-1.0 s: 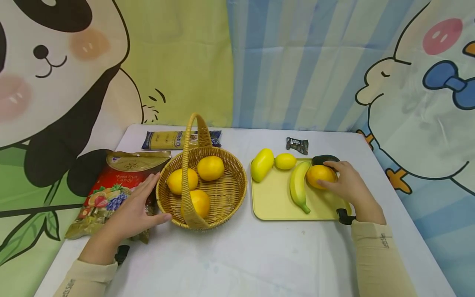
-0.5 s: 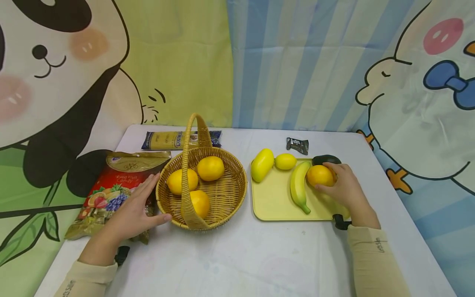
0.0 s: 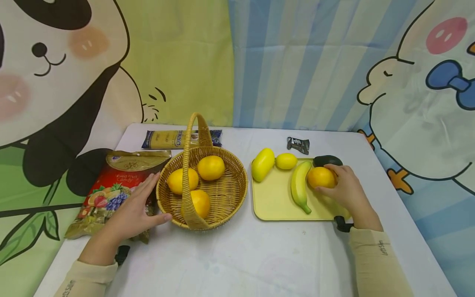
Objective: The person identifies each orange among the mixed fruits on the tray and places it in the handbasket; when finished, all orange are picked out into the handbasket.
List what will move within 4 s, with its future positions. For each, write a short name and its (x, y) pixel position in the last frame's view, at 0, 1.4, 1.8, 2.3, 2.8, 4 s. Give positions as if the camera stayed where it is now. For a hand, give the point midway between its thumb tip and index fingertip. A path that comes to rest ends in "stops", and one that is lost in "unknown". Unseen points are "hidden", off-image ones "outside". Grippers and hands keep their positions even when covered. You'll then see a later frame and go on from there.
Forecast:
orange: (321, 179) (313, 166) (304, 162) (288, 159) (270, 155) (222, 176)
right hand: (319, 178) (311, 165) (302, 161) (287, 158) (266, 155) (218, 176)

